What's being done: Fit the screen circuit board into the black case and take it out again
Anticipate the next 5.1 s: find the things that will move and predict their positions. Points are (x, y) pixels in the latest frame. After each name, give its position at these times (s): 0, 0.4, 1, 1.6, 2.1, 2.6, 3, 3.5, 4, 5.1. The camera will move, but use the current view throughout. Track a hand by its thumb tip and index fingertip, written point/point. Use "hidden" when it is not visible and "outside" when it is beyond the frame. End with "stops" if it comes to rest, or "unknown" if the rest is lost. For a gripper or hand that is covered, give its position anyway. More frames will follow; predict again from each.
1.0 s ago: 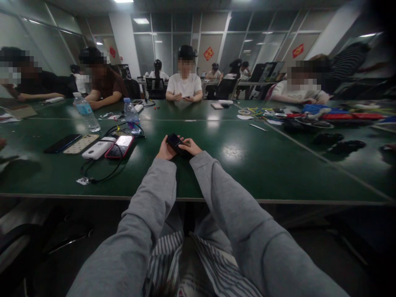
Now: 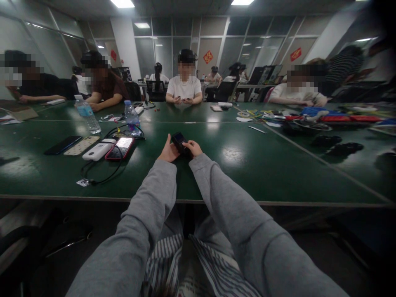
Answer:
black plastic case: (180, 143) (184, 140) (183, 140) (183, 140) (179, 146) (177, 147) (178, 140) (192, 139) (190, 143) (176, 144)
left hand: (171, 133)/(182, 140) (187, 142)/(184, 141) (185, 142)/(181, 141) (184, 143)/(181, 141) (166, 136)/(182, 140) (167, 139)/(179, 139) stops
right hand: (182, 142)/(189, 144) (187, 140)/(193, 142) (186, 141)/(191, 142) (185, 141)/(191, 141) (181, 144)/(184, 144) (178, 145)/(180, 143) (178, 145)/(182, 135) (193, 144)/(196, 135) (190, 146)/(193, 138) (175, 151)/(177, 139)

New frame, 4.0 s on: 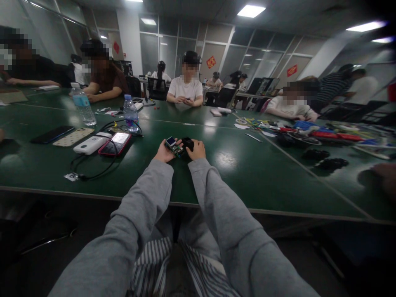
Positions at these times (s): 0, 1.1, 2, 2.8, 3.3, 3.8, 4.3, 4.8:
black plastic case: (188, 144) (174, 144) (176, 145) (180, 145) (180, 147) (177, 145) (178, 138) (192, 139)
left hand: (167, 139)/(177, 138) (164, 139)/(175, 138) (175, 139)/(180, 136) (177, 136)/(184, 139) (175, 134)/(184, 139) (173, 136)/(180, 138) (163, 134)/(175, 138) (164, 137)/(173, 137)
right hand: (188, 148)/(192, 140) (173, 151)/(176, 139) (176, 144)/(179, 143) (179, 144)/(185, 144) (179, 145)/(183, 145) (176, 145)/(181, 143) (177, 145)/(183, 135) (191, 144)/(198, 136)

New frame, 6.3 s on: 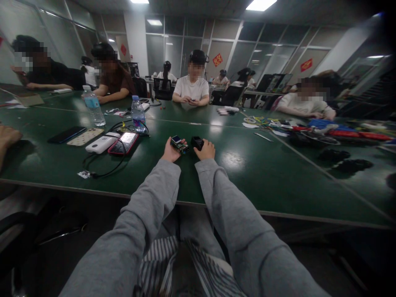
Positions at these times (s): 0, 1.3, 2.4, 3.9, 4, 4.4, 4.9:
black plastic case: (197, 144) (183, 145) (192, 140) (183, 146) (183, 146) (183, 144) (213, 136)
left hand: (172, 137)/(181, 137) (179, 134)/(186, 136) (191, 143)/(188, 140) (176, 137)/(186, 139) stops
right hand: (196, 148)/(204, 140) (184, 143)/(188, 142) (193, 140)/(199, 141) (185, 146)/(186, 143) (185, 145)/(186, 142) (181, 152)/(186, 143) (209, 139)/(217, 135)

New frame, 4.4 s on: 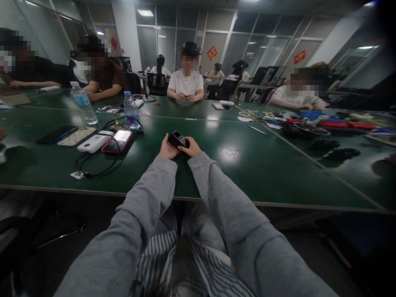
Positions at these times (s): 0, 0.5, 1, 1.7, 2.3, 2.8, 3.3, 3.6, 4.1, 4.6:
black plastic case: (178, 140) (207, 131) (199, 137) (192, 129) (177, 140) (177, 141) (180, 141) (181, 143) (181, 142) (181, 139)
left hand: (169, 134)/(179, 134) (167, 134)/(178, 135) (168, 134)/(177, 134) (167, 134)/(178, 134) (167, 131)/(179, 134) (170, 130)/(178, 134) (176, 132)/(180, 131) (177, 132)/(182, 131) (177, 132)/(183, 132) (182, 133)/(187, 135)
right hand: (176, 148)/(181, 139) (204, 134)/(212, 129) (198, 142)/(204, 133) (192, 134)/(196, 127) (176, 145)/(179, 134) (174, 147)/(177, 136) (180, 139)/(182, 137) (180, 140)/(182, 138) (180, 139)/(184, 139) (183, 138)/(188, 138)

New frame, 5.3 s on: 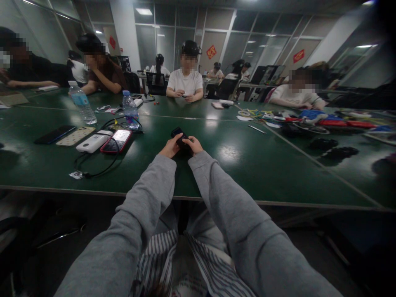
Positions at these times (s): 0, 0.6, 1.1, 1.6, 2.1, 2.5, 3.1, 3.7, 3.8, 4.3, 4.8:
black plastic case: (180, 137) (180, 139) (177, 142) (177, 142) (183, 133) (192, 135) stops
left hand: (182, 134)/(184, 136) (173, 128)/(184, 133) (168, 129)/(181, 131) (167, 130)/(180, 132) (165, 132)/(176, 133) stops

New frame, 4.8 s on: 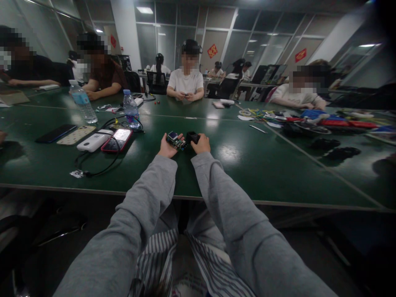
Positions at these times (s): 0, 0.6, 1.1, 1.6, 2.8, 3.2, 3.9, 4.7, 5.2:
black plastic case: (192, 138) (182, 133) (177, 138) (177, 138) (180, 142) (181, 142) (187, 133) (185, 134) (182, 140)
left hand: (167, 133)/(177, 132) (168, 134)/(177, 132) (162, 132)/(178, 132) (163, 128)/(179, 132) (178, 132)/(184, 130) (178, 132)/(183, 129) (186, 133)/(186, 136) (182, 131)/(183, 136) (172, 126)/(186, 132)
right hand: (193, 142)/(197, 135) (183, 136)/(188, 129) (177, 143)/(181, 133) (175, 143)/(180, 132) (179, 136)/(181, 139) (180, 137)/(182, 138) (189, 133)/(194, 136) (186, 135)/(192, 136) (182, 137)/(186, 139)

